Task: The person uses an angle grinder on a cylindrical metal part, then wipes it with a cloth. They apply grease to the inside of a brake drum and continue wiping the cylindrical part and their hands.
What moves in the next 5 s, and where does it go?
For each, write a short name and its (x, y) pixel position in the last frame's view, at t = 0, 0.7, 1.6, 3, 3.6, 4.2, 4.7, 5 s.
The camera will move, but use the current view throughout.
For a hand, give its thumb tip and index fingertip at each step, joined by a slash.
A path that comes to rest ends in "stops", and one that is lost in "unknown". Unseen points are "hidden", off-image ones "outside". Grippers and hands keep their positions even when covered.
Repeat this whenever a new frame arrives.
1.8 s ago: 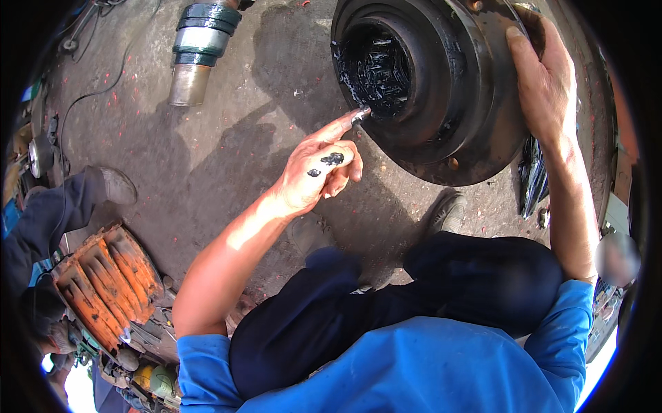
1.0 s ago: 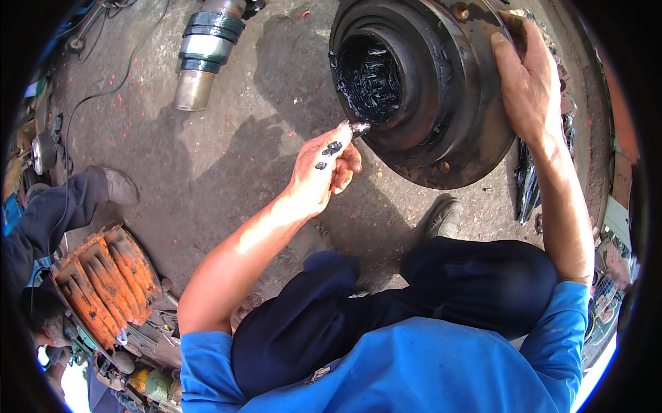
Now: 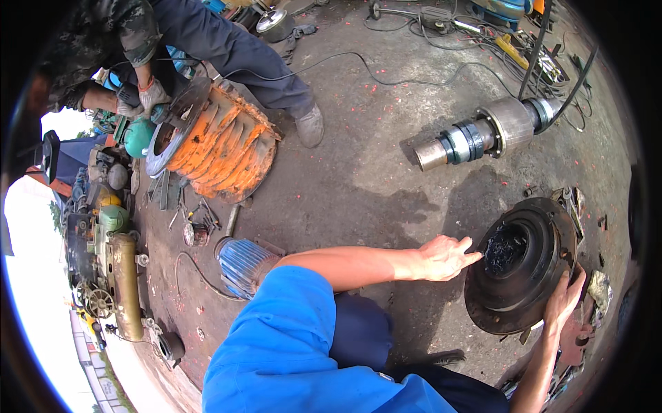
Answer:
grease-stained white cloth rag: (599, 289) (599, 289) (599, 289) (599, 289) (619, 266) hidden hidden hidden
left hand: (458, 267)/(479, 254) (492, 270)/(516, 236) unknown
right hand: (570, 273)/(576, 262) (567, 280)/(574, 270) (579, 351)/(580, 344) unknown

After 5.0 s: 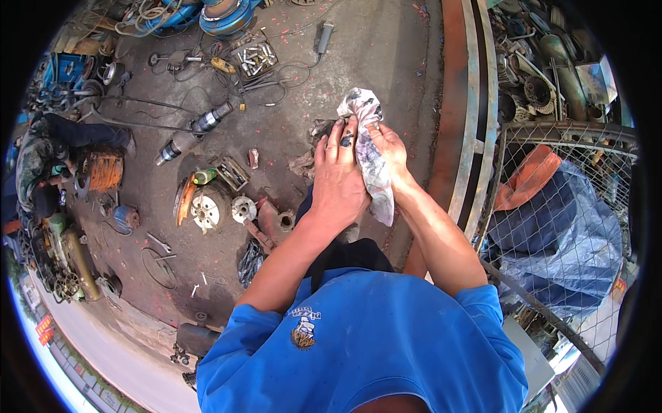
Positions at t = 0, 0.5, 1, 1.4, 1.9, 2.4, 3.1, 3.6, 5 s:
grease-stained white cloth rag: (369, 150) (319, 56) (314, 69) (287, 76) (254, 130) (238, 154) (260, 158) (247, 159) (243, 143)
left hand: (376, 169)/(366, 127) (256, 57)/(256, 43) (293, 51)/(283, 45) (254, 84)/(236, 64) (217, 178)/(197, 165) (166, 211)/(172, 206) (211, 198)/(214, 183) (269, 189)/(251, 159) (188, 265)/(199, 210)
right hand: (366, 112)/(351, 113) outside/(267, 13) (262, 29)/(255, 41) (216, 52)/(218, 68) (182, 133)/(184, 138) (168, 179)/(182, 164) (227, 217)/(215, 208) (233, 153)/(233, 154) (191, 178)/(200, 195)

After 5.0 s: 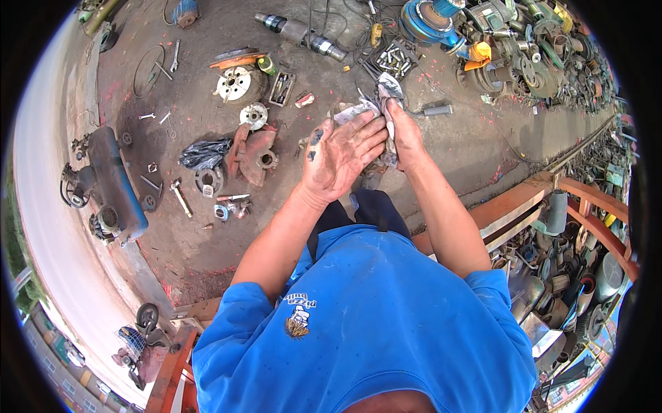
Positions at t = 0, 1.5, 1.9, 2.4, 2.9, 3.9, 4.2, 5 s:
grease-stained white cloth rag: (381, 112) (365, 108) (350, 120) (419, 92) (385, 76) (219, 11) outside outside
left hand: (329, 120)/(375, 114) (348, 132)/(336, 102) (351, 153)/(355, 132) (289, 120)/(279, 104) (210, 184)/(202, 187) (108, 64)/(107, 62) (127, 13)/(131, 7) outside
right hand: (388, 98)/(370, 106) (367, 102)/(360, 99) (352, 118)/(346, 110) (439, 79)/(441, 76) (394, 58)/(400, 55) outside outside outside

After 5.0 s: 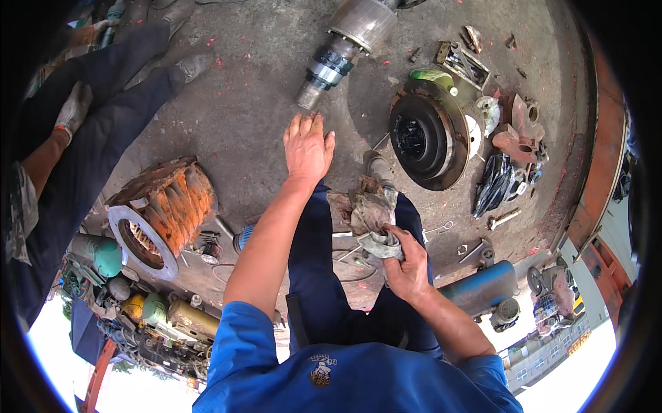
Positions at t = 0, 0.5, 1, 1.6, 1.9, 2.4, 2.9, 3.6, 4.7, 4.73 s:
grease-stained white cloth rag: (370, 219) (354, 166) (360, 156) (366, 154) (385, 163) (414, 183) (419, 194) (422, 191) hidden hidden
left hand: (331, 135)/(319, 116) (337, 80)/(315, 65) (316, 65)/(320, 66) (323, 71)/(313, 65) (337, 97)/(346, 84) (348, 99)/(349, 89) (344, 92)/(345, 85) (362, 111)/(368, 95) (596, 151)/(583, 123) (597, 151)/(583, 123)
right hand: (389, 255)/(388, 227) (362, 189)/(363, 172) (371, 180)/(366, 162) (375, 180)/(372, 161) (387, 185)/(389, 170) (407, 206)/(415, 187) (412, 217)/(421, 200) (413, 210)/(420, 191) unknown

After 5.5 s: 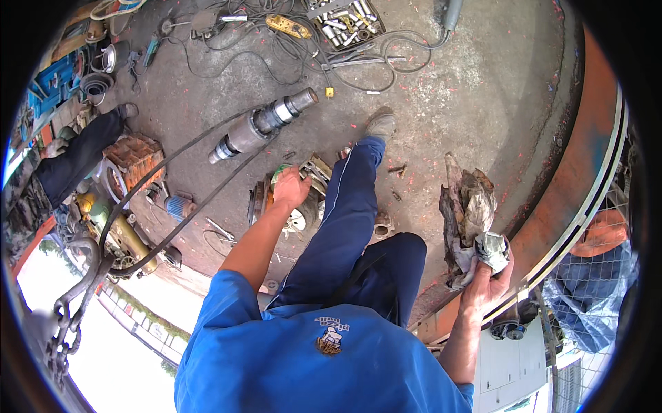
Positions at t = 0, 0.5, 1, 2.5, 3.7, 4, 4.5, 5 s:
grease-stained white cloth rag: (471, 227) (386, 121) (332, 103) (333, 108) (325, 102) (323, 92) (331, 82) (329, 86)
left hand: (308, 179)/(295, 167) (309, 135)/(292, 131) (299, 115)/(280, 114) (301, 118)/(282, 121) (292, 109)/(275, 108) (285, 99)/(271, 96) (293, 108)/(277, 106) (295, 115)/(277, 111)
right hand: (484, 256)/(499, 239) (407, 124)/(410, 104) (344, 106)/(341, 91) (344, 104)/(337, 93) (338, 98)/(327, 91) (337, 89)/(325, 82) (346, 82)/(335, 73) (344, 82)/(332, 76)

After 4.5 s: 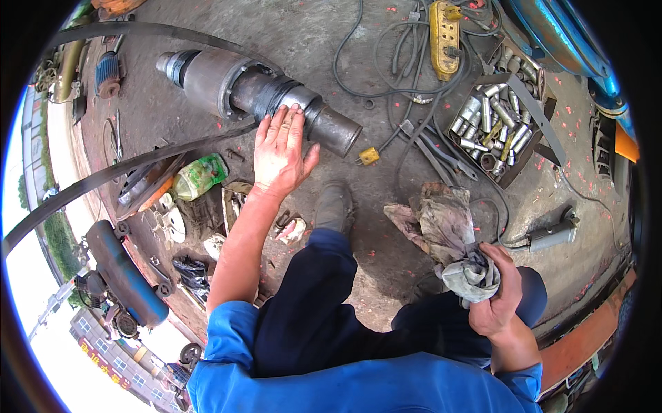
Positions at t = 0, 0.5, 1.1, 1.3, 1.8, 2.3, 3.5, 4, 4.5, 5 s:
grease-stained white cloth rag: (450, 237) (432, 228) (417, 222) (423, 216) (467, 222) (459, 234) (404, 258) (400, 244) (382, 244) (381, 255)
left hand: (314, 146)/(299, 111) (303, 156)/(289, 119) (306, 147)/(295, 110) (315, 124)/(308, 92) (356, 93)/(345, 93) (347, 101)/(346, 105) (276, 147)/(282, 136) (256, 142)/(288, 115) (252, 151)/(284, 140) (222, 178)/(273, 148)
right hand: (473, 282)/(483, 248) (462, 266)/(470, 237) (447, 261)/(456, 229) (449, 258)/(457, 226) (482, 265)/(493, 236) (472, 275)/(483, 247) (428, 285)/(436, 257) (422, 274)/(429, 244) (412, 277)/(411, 245) (406, 274)/(411, 243)

